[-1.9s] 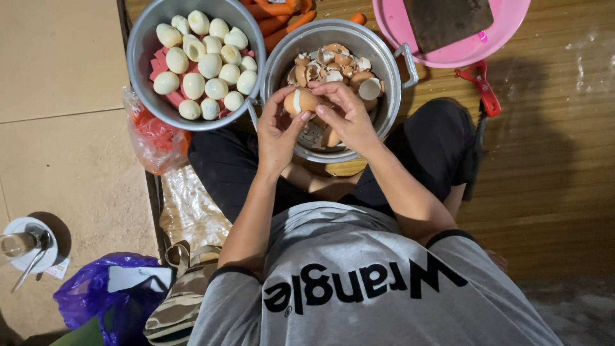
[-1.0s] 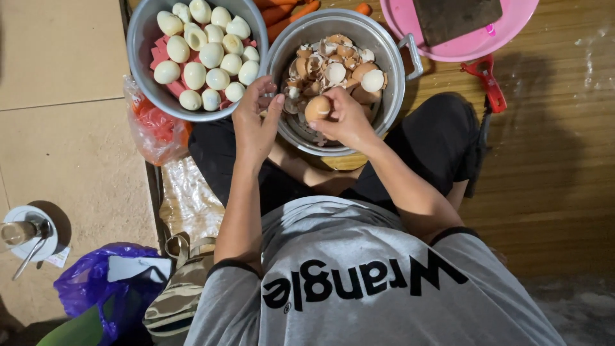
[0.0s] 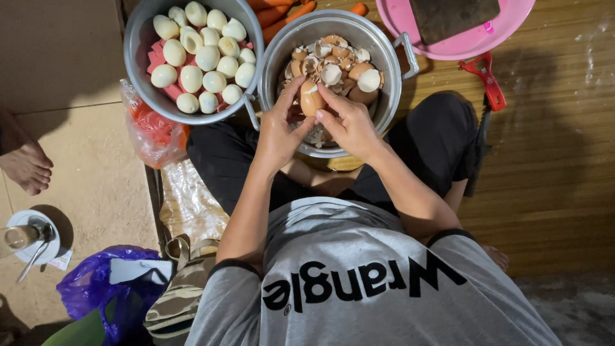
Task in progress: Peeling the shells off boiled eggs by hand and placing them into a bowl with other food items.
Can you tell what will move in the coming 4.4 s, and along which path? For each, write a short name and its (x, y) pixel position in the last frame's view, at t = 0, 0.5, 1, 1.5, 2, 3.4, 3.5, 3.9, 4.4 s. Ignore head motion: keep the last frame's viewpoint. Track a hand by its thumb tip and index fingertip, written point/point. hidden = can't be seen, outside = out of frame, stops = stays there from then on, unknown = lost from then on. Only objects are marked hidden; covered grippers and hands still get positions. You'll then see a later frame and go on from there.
left hand: (318, 118)/(302, 77) (323, 112)/(310, 80) (324, 122)/(316, 87) (319, 117)/(304, 79) (324, 121)/(304, 82) (329, 118)/(315, 82) (328, 119)/(313, 81) (330, 119)/(312, 80) (321, 125)/(305, 81)
right hand: (319, 112)/(317, 85) (319, 113)/(319, 86) (325, 116)/(321, 89) (317, 115)/(317, 87) (320, 108)/(316, 92) (326, 103)/(319, 85) (328, 101)/(320, 86) (332, 99)/(324, 88) (337, 95)/(328, 89)

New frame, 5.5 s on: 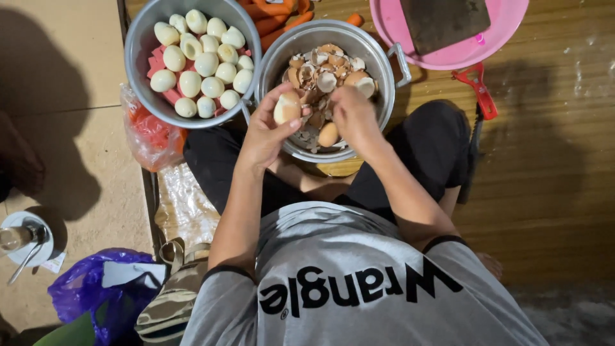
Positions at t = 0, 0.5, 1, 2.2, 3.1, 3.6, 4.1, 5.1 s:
boiled egg: (287, 109) (304, 111) (303, 114) (299, 109) (300, 114) (300, 113) (299, 113) (294, 116)
left hand: (300, 123)/(289, 84) (314, 129)/(305, 92) (318, 129)/(305, 91) (296, 108)/(293, 87) (304, 114)/(304, 97) (308, 113)/(307, 95) (305, 112)/(305, 94) (307, 114)/(304, 99)
right hand: (335, 109)/(334, 103) (301, 123)/(313, 95) (323, 108)/(310, 98) (316, 107)/(314, 92) (317, 111)/(311, 99) (316, 115)/(311, 103) (318, 110)/(311, 106) (303, 121)/(303, 106)

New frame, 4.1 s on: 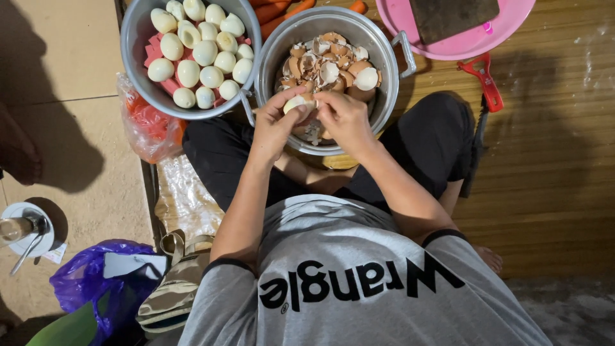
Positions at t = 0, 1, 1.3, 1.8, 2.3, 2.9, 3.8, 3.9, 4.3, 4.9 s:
boiled egg: (299, 106) (293, 109) (294, 109) (292, 111) (299, 121) (291, 110) (173, 29) (178, 16) (196, 14) (219, 12)
boiled egg: (328, 129) (328, 129) (328, 129) (328, 129) (328, 129) (328, 129) (328, 129) (328, 129) (328, 129) (322, 113)
left hand: (305, 105)/(304, 86) (307, 107)/(303, 91) (308, 108)/(306, 94) (310, 119)/(307, 96) (316, 135)/(315, 88) (275, 96)/(310, 81) (186, 24)/(181, 19) (189, 16)/(179, 6) (224, 15)/outside (245, 88)/(241, 75)
right hand: (318, 103)/(311, 99) (302, 114)/(303, 99) (316, 108)/(307, 100) (323, 104)/(316, 88) (324, 96)/(316, 94) (321, 104)/(311, 91) (340, 92)/(343, 100) (340, 96)/(342, 97) (353, 103)/(341, 111) (294, 131)/(302, 125)

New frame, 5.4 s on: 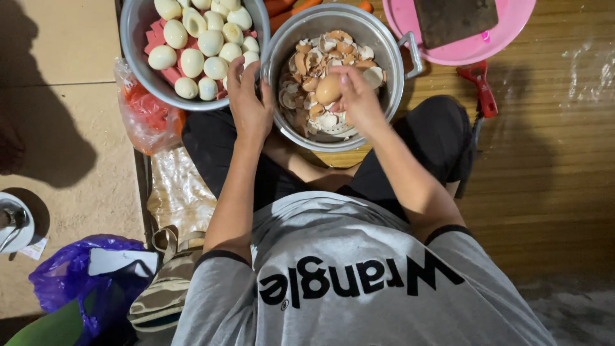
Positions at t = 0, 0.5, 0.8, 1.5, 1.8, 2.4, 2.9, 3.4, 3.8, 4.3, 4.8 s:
boiled egg: (329, 89) (320, 107) (328, 83) (338, 90) (339, 91) (331, 97) (332, 97) (329, 95) (331, 96) (331, 101) (323, 95)
left hand: (262, 77)/(259, 63) (265, 78)/(261, 63) (272, 77)/(262, 53) (353, 112)/(338, 68) (350, 109)/(339, 71) (347, 114)/(331, 77) (350, 110)/(341, 74) (347, 112)/(336, 74) (349, 114)/(340, 76) (349, 119)/(343, 84) (340, 112)/(334, 75)
right hand: (335, 90)/(321, 83) (316, 124)/(324, 106) (341, 82)/(339, 76) (353, 93)/(349, 72) (349, 100)/(351, 74) (347, 99)/(342, 79) (342, 102)/(339, 78) (344, 104)/(339, 81) (340, 105)/(338, 82) (347, 109)/(333, 92) (359, 89)/(352, 79)

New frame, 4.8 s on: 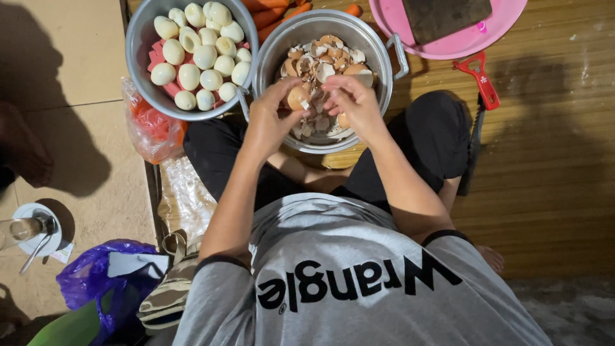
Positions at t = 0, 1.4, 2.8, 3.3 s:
right hand: (333, 90)/(326, 81) (335, 90)/(327, 79) (323, 98)/(321, 89) (304, 111)/(303, 93)

